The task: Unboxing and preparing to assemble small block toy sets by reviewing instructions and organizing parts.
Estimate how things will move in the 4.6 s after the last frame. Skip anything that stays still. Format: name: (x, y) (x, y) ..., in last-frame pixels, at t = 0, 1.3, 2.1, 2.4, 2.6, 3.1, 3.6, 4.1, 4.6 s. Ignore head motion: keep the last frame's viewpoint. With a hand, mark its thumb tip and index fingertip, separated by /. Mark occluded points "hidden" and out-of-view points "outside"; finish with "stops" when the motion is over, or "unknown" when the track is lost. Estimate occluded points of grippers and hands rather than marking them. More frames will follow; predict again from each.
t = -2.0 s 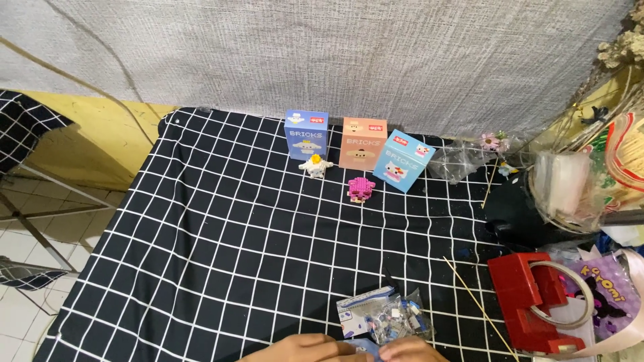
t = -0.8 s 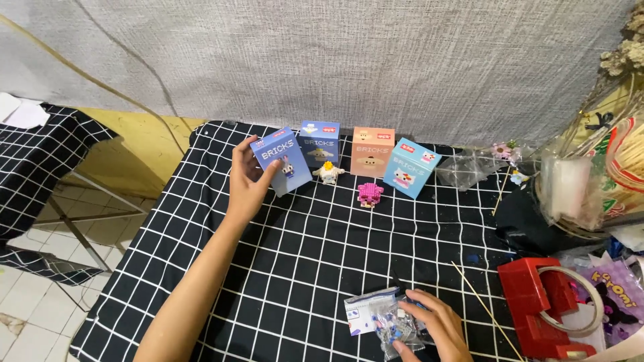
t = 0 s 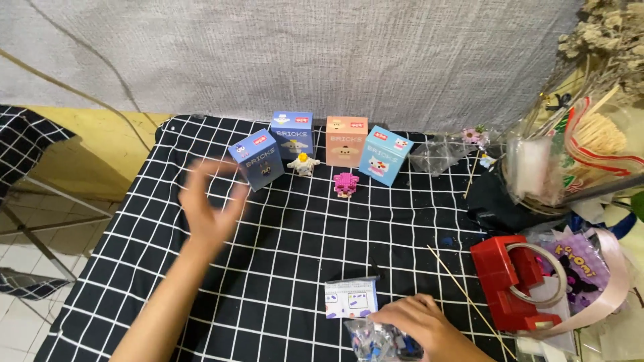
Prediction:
paper instruction sheet: (350, 299) (345, 286) (351, 282) (343, 280) (346, 280) (338, 290) (342, 297) (374, 249) (343, 275)
left hand: (241, 183)/(233, 170) (327, 278)/(344, 255) (328, 283)/(322, 288) (323, 270)/(311, 281) (322, 272)/(310, 281) (322, 277)/(298, 283) (320, 259)/(327, 285) (282, 255)/(315, 226) (315, 269)/(324, 257)
right hand: outside/(368, 321) (366, 292)/(368, 268) (391, 258)/(394, 258) (381, 258)/(390, 260) (380, 261)/(389, 263) (376, 270)/(372, 244) (382, 269)/(384, 260) (424, 239)/(426, 230) (395, 246)/(397, 235)

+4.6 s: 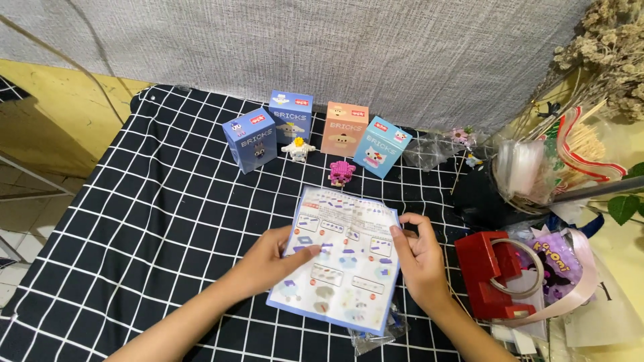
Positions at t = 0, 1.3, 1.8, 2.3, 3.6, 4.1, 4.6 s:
paper instruction sheet: (339, 260) (342, 275) (347, 277) stops
clear bag of small bricks: (377, 331) (416, 348) (421, 292) (360, 272) (341, 259) (334, 265) (331, 270)
left hand: (317, 253)/(324, 241) (376, 336)/(383, 282) (379, 340)/(376, 301) (347, 301)/(355, 247) (306, 231)/(325, 225) (307, 235)/(324, 226) (317, 250)/(313, 250)
right hand: (395, 234)/(396, 224) outside/(394, 331) (415, 316)/(409, 268) (363, 307)/(363, 246) (358, 299)/(359, 256) (361, 298)/(355, 286) (359, 301)/(355, 289)

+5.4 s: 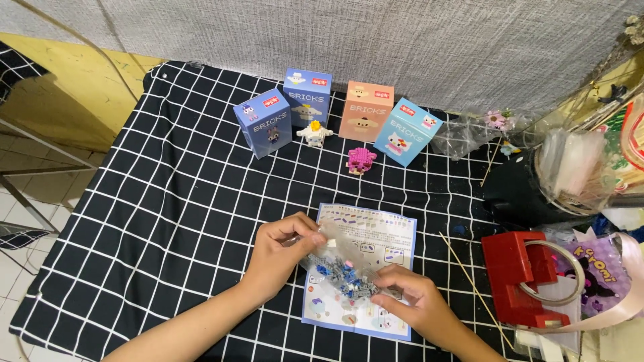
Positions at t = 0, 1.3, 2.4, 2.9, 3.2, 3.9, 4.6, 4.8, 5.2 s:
clear bag of small bricks: (341, 269) (381, 247) (374, 343) outside (358, 361) (351, 356) (355, 361) outside (367, 352)
left hand: (323, 239)/(322, 244) (338, 257)/(345, 221) (351, 321)/(349, 322) (365, 341)/(340, 342) (361, 351)/(347, 345) (360, 343)/(354, 344) (359, 347)/(336, 352) (357, 347)/(356, 350) (364, 337)/(355, 339)
right hand: (373, 301)/(367, 287) (381, 290)/(378, 273) (380, 335)/(375, 327) (362, 349)/(371, 348) (373, 350)/(367, 347) (364, 347)/(365, 344) (359, 351)/(374, 353) (360, 355)/(372, 353) (370, 360)/(370, 334)

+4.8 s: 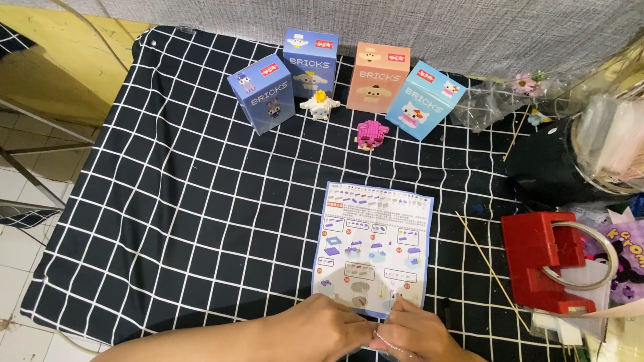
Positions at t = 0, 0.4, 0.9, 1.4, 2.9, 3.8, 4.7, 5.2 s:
clear bag of small bricks: (367, 352) (377, 342) (358, 342) (345, 317) (364, 280) (395, 246) (389, 247) (400, 258)
clear plastic bag strip: hidden hidden (402, 336) hidden (468, 203) stops
left hand: (366, 337)/(365, 339) (375, 330)/(364, 330) (381, 342)/(384, 344) (366, 292)/(375, 297) (338, 239)/(356, 208) (353, 250)/(346, 234) (344, 236)/(347, 237) (357, 291)/(361, 267)
right hand: (369, 342)/(382, 341) (380, 346)/(380, 321) (395, 332)/(404, 334) (498, 236)/(472, 239) (377, 311)/(376, 268) (435, 252)/(429, 233) (426, 249)/(417, 236) (434, 250)/(422, 230)

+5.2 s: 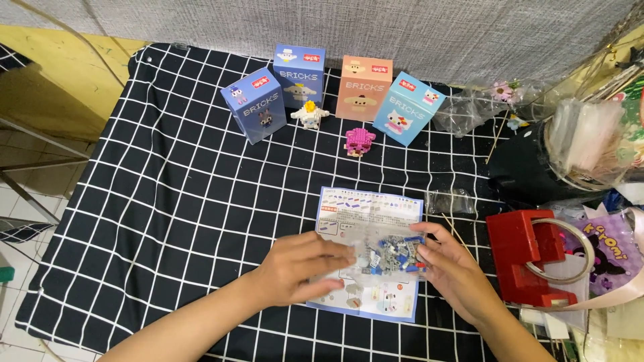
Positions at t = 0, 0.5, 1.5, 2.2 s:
clear bag of small bricks: (387, 256) (409, 252) (411, 249) (413, 254)
left hand: (346, 288)/(350, 266) (356, 309)/(378, 275) (350, 293)/(364, 272) (346, 287)/(359, 269)
right hand: (420, 248)/(409, 230) (432, 266)/(420, 220) (414, 270)/(422, 225) (413, 279)/(427, 235)

